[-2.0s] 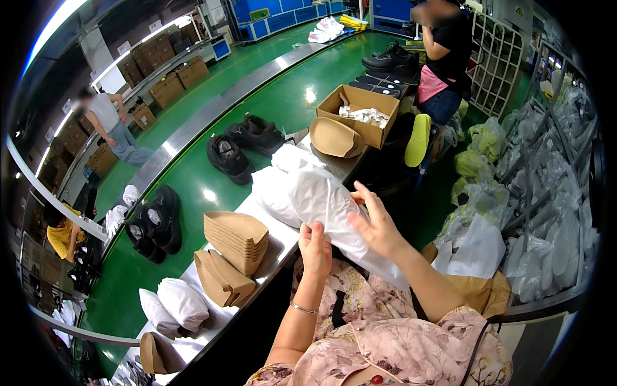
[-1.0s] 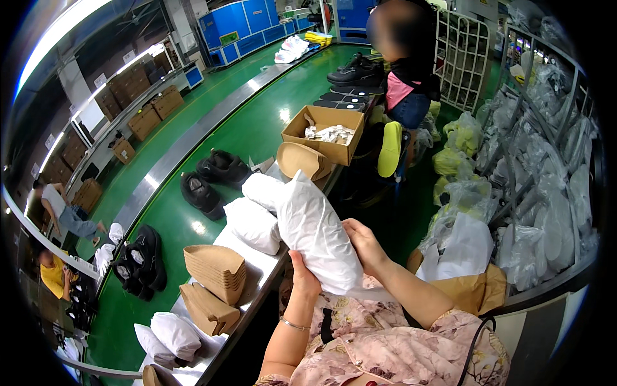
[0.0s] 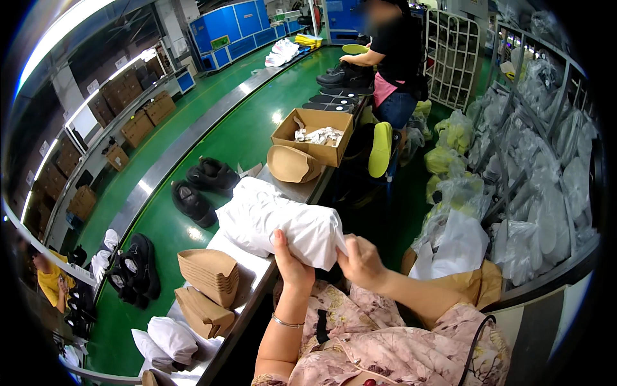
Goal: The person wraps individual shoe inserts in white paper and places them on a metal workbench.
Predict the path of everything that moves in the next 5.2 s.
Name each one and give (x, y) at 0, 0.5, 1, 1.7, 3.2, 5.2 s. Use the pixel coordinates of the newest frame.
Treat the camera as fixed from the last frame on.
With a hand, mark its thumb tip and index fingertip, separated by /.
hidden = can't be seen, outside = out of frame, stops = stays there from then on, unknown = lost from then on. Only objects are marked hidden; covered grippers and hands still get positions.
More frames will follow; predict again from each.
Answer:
shoe insert wrapped in white paper: (291, 226) (293, 229) (288, 232) (279, 230) (284, 224) (241, 227)
left hand: (274, 232)/(291, 216) (271, 239)/(291, 219) (267, 243)/(295, 221) (262, 244)/(290, 219) (258, 244)/(231, 238) (186, 208)/(180, 206)
right hand: (338, 252)/(341, 239) (327, 248)/(315, 240) (321, 246)/(324, 224) (318, 238)/(323, 228) (320, 249)/(341, 206) (288, 206)/(289, 194)

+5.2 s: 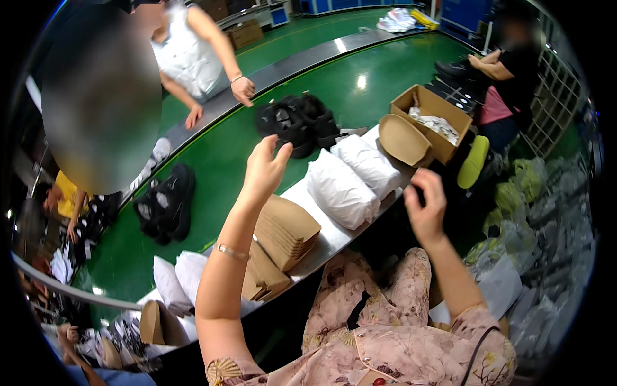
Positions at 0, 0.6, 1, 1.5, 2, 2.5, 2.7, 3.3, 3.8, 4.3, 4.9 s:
brown cardboard shoe insert: (403, 139) (399, 147) (397, 146) (385, 119) (427, 163) (406, 257) (400, 261) (403, 260) (418, 251) (392, 219) (380, 232)
white wrapping paper sheet: hidden hidden hidden hidden hidden (501, 293) (494, 294) (490, 294) (493, 265) (426, 237) (408, 263)
left hand: (291, 145)/(279, 138) (407, 137)/(403, 146) (406, 135)/(410, 140) (397, 119)/(395, 121) (412, 160)/(419, 156) (399, 249)/(402, 256) (395, 252)/(398, 256) (398, 253)/(399, 257) (413, 247)/(414, 251) (394, 246)/(398, 242) (389, 247)/(394, 230)
right hand: (408, 189)/(416, 178) (420, 163)/(420, 149) (413, 147)/(414, 134) (415, 141)/(414, 133) (447, 200)/(450, 168) (472, 288)/(473, 286) (473, 290)/(475, 289) (483, 287)/(484, 287) (492, 267)/(495, 262) (411, 253)/(412, 248) (391, 234)/(402, 200)

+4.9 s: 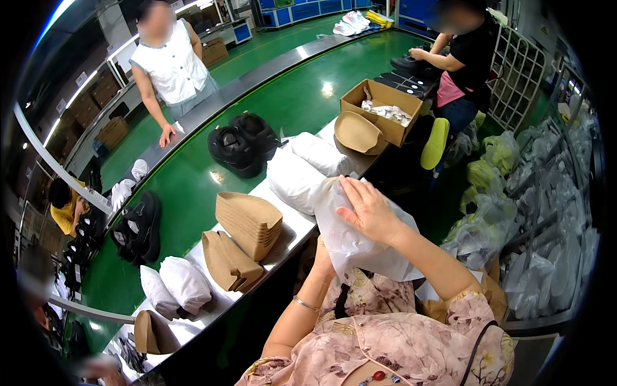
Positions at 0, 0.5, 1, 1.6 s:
brown cardboard shoe insert: (335, 214) (348, 211) (344, 214) (359, 208)
left hand: (343, 225)/(346, 209) (356, 235)/(357, 223) (359, 235)/(361, 224) (361, 232)/(365, 228)
right hand: (340, 211)/(344, 179) (365, 191)/(367, 185) (353, 220)/(359, 183) (357, 226)/(370, 169)

